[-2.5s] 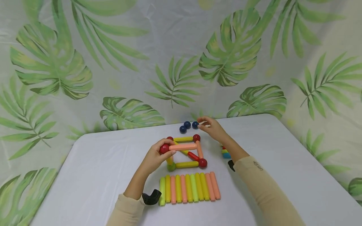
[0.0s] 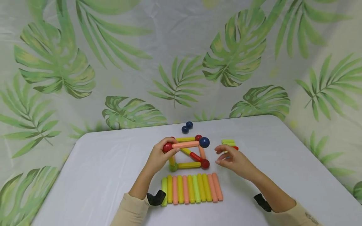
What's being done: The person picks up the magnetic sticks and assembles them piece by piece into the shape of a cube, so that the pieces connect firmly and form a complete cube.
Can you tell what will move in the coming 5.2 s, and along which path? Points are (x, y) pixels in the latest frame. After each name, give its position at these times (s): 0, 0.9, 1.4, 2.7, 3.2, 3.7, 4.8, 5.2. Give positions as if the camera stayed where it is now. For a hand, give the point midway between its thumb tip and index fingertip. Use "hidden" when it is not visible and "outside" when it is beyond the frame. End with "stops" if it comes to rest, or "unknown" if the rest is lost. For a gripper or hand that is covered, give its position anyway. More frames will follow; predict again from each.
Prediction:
long pink magnetic stick: (217, 187) (217, 171) (207, 156) stops
short blue magnetic stick: (233, 157) (233, 157) (233, 157) (233, 157) (233, 157) (233, 157) (203, 167) (196, 165)
long lime green magnetic stick: (164, 191) (164, 191) (164, 191) (164, 191) (164, 191) (165, 192) (156, 186) (157, 188)
left hand: (181, 146) (180, 145) (181, 146) (175, 143) (164, 149) (170, 182) (163, 178) (164, 179)
right hand: (216, 156) (216, 163) (208, 155) (209, 144) (229, 148) (233, 157) (206, 168) (199, 165)

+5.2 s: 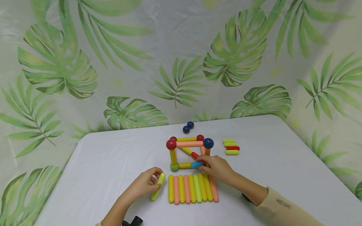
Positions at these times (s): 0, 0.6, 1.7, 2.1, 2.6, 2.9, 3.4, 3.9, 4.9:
long lime green magnetic stick: (158, 187) (158, 188) (177, 169) (182, 164) (184, 162) (180, 163) (183, 160) (184, 164) (185, 155)
left hand: (166, 179) (167, 180) (183, 166) (186, 164) (188, 160) (184, 157) (186, 159) (185, 162) (182, 154)
right hand: (200, 165) (200, 163) (210, 145) stops

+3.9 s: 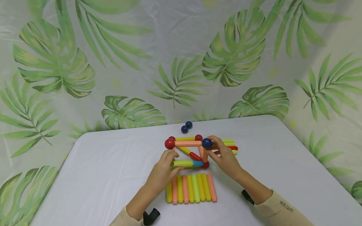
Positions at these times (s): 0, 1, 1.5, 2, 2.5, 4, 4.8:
magnetic stick and ball frame: (188, 153) (188, 153) (188, 154) (189, 154) (185, 152) (184, 145) (183, 145)
dark blue magnetic ball: (207, 143) (207, 143) (207, 143) (207, 145) (202, 144) (185, 147) (175, 144)
long pink magnetic stick: (205, 155) (206, 155) (205, 155) (206, 156) (202, 156) (188, 158) (177, 155)
short blue magnetic stick: (198, 164) (197, 161) (197, 160) (198, 161) (194, 159) (183, 160) hidden
long lime green magnetic stick: (183, 164) (183, 155) (183, 154) (184, 154) (180, 150) hidden hidden
left hand: (183, 162) (180, 154) (181, 147) (176, 147) (172, 141) (189, 147) (180, 143)
right hand: (209, 145) (209, 145) (209, 145) (209, 146) (205, 146) (204, 137) (207, 150)

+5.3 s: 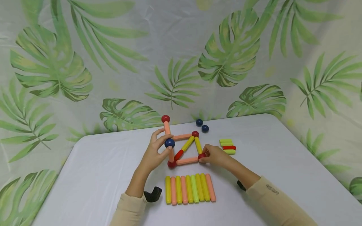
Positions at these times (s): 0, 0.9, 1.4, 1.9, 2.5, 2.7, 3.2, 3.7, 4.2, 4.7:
dark blue magnetic ball: (205, 129) (205, 129) (205, 129) (205, 129) (205, 129) (207, 130) (209, 130) (208, 128) (201, 139) (200, 140)
long pink magnetic stick: (210, 188) (215, 185) (203, 146) (186, 141) (184, 143) stops
right hand: (204, 157) (215, 181) (202, 146) (189, 140) (192, 140) (204, 128) (210, 130) (210, 128) (205, 138) (205, 138)

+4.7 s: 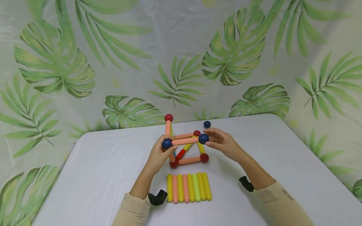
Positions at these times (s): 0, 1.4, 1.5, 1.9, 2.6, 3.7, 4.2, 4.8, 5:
long yellow magnetic stick: (206, 186) (210, 156) (209, 152) (204, 151) stops
long yellow magnetic stick: (170, 188) (170, 188) (170, 188) (170, 188) (170, 188) (170, 188) (170, 188) (164, 194) (164, 185)
short lime green magnetic stick: (232, 152) (232, 152) (232, 152) (232, 152) (232, 152) (232, 152) (230, 152) (230, 155) (225, 155)
left hand: (179, 142) (178, 142) (178, 142) (178, 142) (176, 142) (172, 141) (166, 165) (173, 186) (169, 181)
right hand: (207, 137) (211, 153) (209, 151) (204, 148) (207, 139) (224, 139) (231, 149) (232, 156) (227, 156)

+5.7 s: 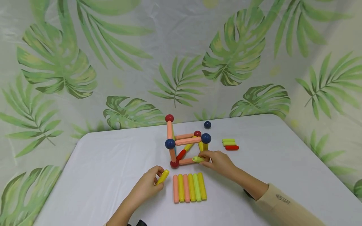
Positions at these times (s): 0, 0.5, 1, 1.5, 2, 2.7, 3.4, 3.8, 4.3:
long yellow magnetic stick: (162, 179) (163, 180) (165, 178) (177, 168) (183, 160) (178, 159) (184, 160) (184, 157) (185, 156)
left hand: (167, 177) (168, 177) (171, 175) (182, 165) (185, 161) (184, 156) (185, 154) (186, 157) (181, 157)
right hand: (202, 160) (200, 158) (207, 156) (208, 146) stops

